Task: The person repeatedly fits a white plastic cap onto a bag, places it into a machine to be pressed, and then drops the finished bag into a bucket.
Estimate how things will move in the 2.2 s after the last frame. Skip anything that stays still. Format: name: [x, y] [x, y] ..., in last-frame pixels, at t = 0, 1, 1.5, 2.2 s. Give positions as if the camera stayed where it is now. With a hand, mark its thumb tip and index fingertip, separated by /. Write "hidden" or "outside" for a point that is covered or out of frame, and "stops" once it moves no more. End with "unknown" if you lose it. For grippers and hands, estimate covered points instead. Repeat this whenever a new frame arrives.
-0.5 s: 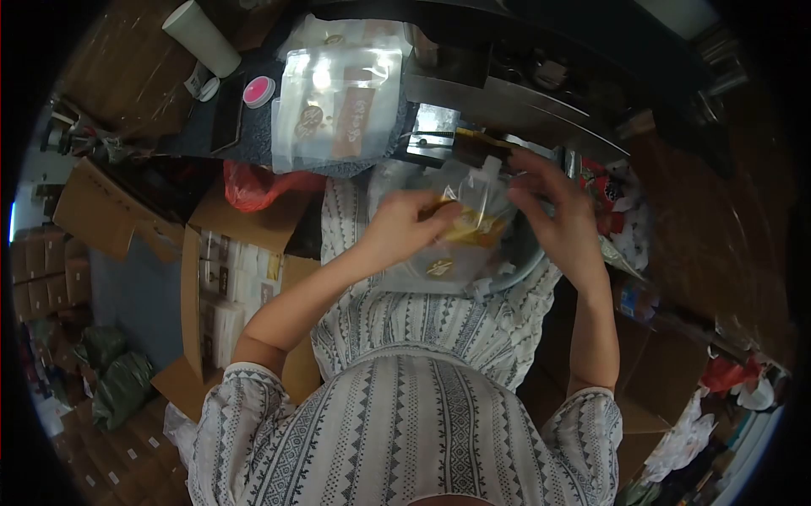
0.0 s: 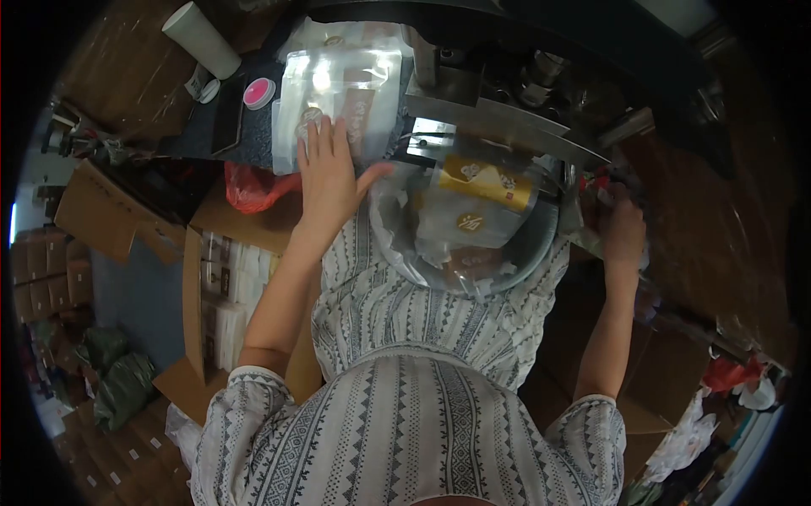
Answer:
clear plastic pouch with yellow label: [340, 108] [477, 213] [476, 215] hidden
clear plastic pouch with yellow label: hidden [338, 106] [340, 113] [477, 211]
left hand: [361, 149]/[345, 120] [470, 177]/[471, 191] [341, 179]/[338, 158] [472, 188]/[470, 196]
right hand: [607, 210]/[611, 194] [576, 214]/[586, 184] [604, 208]/[607, 194] [550, 206]/[558, 167]

